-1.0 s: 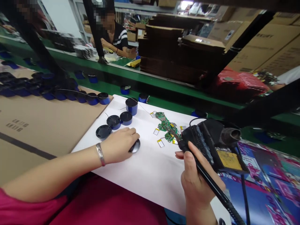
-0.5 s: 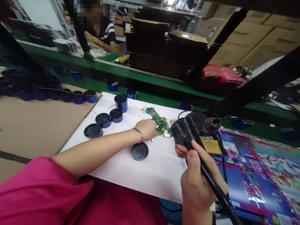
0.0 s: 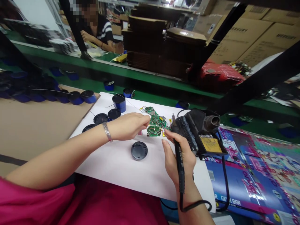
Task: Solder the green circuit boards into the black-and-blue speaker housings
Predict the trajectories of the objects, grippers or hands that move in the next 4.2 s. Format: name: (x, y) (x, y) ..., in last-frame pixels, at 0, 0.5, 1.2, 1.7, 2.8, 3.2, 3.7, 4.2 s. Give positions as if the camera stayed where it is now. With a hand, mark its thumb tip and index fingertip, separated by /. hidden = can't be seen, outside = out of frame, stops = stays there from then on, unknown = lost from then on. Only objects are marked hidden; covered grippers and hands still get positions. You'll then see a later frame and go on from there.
black soldering iron: (179, 156) (177, 156) (171, 162) (156, 170) (166, 162) (164, 163) (187, 169) (172, 191)
black-and-blue speaker housing: (139, 151) (139, 151) (138, 155) stops
green circuit board with battery: (154, 131) (152, 136) (148, 140) (140, 155) (142, 157) (141, 157) (142, 155) (143, 156)
left hand: (144, 127)/(144, 130) (143, 134)/(141, 133) (143, 166)/(142, 143) (136, 156)/(139, 156) (140, 155)/(144, 156) (141, 152)/(142, 155) (139, 158)/(140, 161) (139, 158)/(141, 162)
right hand: (166, 141)/(167, 133) (162, 139)/(161, 134) (157, 142)/(158, 137) (147, 159)/(147, 152) (148, 153)/(151, 145) (147, 154)/(151, 147) (184, 168)/(182, 158) (171, 193)/(173, 190)

